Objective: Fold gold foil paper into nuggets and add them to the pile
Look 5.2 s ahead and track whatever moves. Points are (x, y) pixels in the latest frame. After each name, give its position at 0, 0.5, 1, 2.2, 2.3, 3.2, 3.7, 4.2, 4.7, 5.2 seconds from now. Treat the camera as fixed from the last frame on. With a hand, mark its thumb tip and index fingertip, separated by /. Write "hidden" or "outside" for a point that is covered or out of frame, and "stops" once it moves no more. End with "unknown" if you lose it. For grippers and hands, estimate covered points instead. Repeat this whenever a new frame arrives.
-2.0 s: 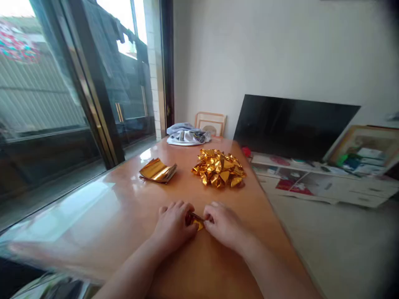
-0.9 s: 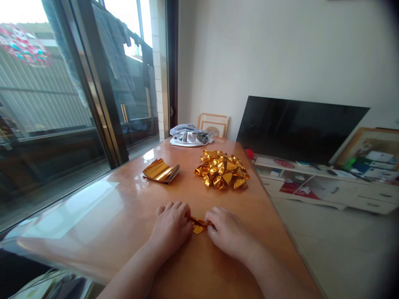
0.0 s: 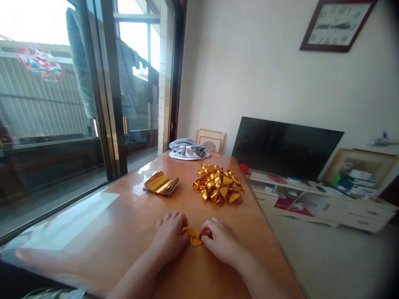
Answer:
folded gold foil paper: (195, 237) (194, 232) (200, 242) hidden hidden hidden hidden outside outside hidden
left hand: (185, 232)/(186, 228) (189, 228)/(187, 222) (193, 234)/(192, 224) unknown
right hand: (206, 239)/(205, 236) (206, 236)/(202, 231) (211, 247)/(214, 248) unknown

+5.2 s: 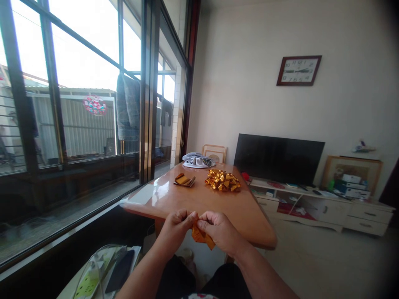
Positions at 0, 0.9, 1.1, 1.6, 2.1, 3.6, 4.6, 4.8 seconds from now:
folded gold foil paper: (201, 234) (200, 229) (199, 228) (201, 228) (204, 231) (209, 238) (201, 224) (198, 218)
left hand: (198, 214)/(194, 227) (195, 212)/(193, 223) (195, 212)/(195, 220) (199, 212)/(196, 218) (203, 216)/(201, 217) (208, 223)/(204, 233) (199, 214)/(199, 220) (191, 209)/(194, 211)
right hand: (198, 222)/(198, 228) (200, 220)/(198, 224) (201, 219)/(198, 223) (202, 218)/(200, 222) (203, 217)/(201, 223) (207, 213)/(209, 222) (214, 204)/(207, 214) (207, 212)/(201, 221)

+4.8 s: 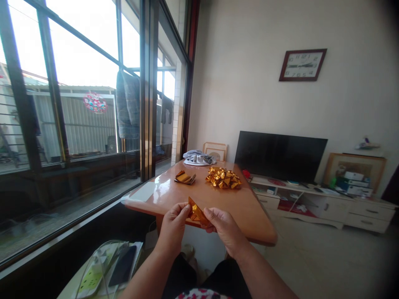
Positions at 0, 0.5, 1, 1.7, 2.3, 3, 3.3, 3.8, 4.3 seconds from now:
folded gold foil paper: (198, 215) (199, 212) (203, 219) (200, 224) (197, 221) (196, 224) stops
left hand: (191, 206)/(194, 209) (186, 204)/(189, 201) (199, 214)/(198, 217) (205, 216)/(202, 219) (202, 210)/(199, 214) (202, 211)/(198, 214) (203, 214)/(198, 216) (201, 214)/(198, 212) (200, 212)/(198, 215)
right hand: (207, 210)/(201, 218) (207, 212)/(207, 219) (205, 217)/(206, 218) (205, 219)/(207, 226) (207, 215)/(206, 218) (202, 214)/(200, 213) (202, 214)/(201, 214) (201, 214)/(200, 217) (202, 216)/(201, 223)

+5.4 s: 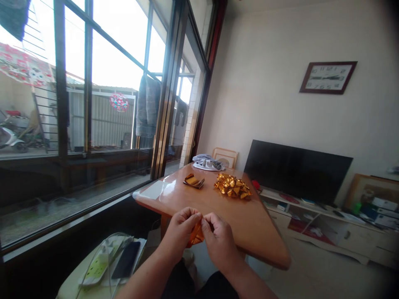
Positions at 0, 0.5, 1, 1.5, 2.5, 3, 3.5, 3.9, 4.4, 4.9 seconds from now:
folded gold foil paper: (197, 233) (182, 232) (186, 220) (185, 223) (188, 227) (190, 228) (190, 225) (195, 226) stops
left hand: (203, 214)/(199, 222) (187, 213)/(186, 220) (178, 208)/(185, 215) (186, 217)/(185, 225) (191, 221)/(190, 229) (191, 222)/(191, 231) (191, 225)/(190, 231) (194, 225)/(194, 232) (197, 227)/(197, 234) (199, 230)/(199, 233)
right hand: (204, 220)/(203, 228) (188, 219)/(189, 227) (194, 209)/(194, 216) (192, 214)/(190, 221) (195, 213)/(196, 221) (196, 213)/(196, 223) (202, 214)/(202, 221) (202, 220)/(201, 221) (209, 217)/(208, 220) (207, 225)/(206, 222)

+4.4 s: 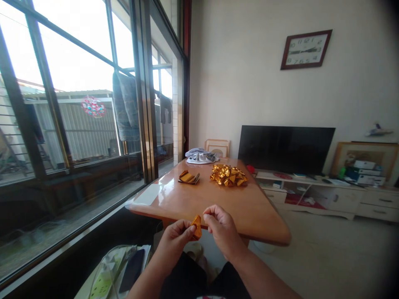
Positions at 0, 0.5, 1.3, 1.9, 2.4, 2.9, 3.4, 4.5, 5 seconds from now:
folded gold foil paper: (196, 227) (194, 228) (194, 228) (196, 228) (199, 222) (193, 220) (196, 217) stops
left hand: (196, 228)/(196, 234) (198, 229)/(199, 232) (198, 228)/(200, 231) (197, 227)/(200, 230) (195, 226)/(197, 224) (194, 225)/(190, 211) (190, 225)/(190, 218) stops
right hand: (206, 215)/(206, 217) (205, 224)/(204, 220) (207, 224)/(205, 221) (207, 227)/(206, 224) (203, 225)/(203, 225) (205, 223)/(202, 223) (208, 218)/(207, 218) (208, 218)/(204, 213) (208, 219)/(204, 214)

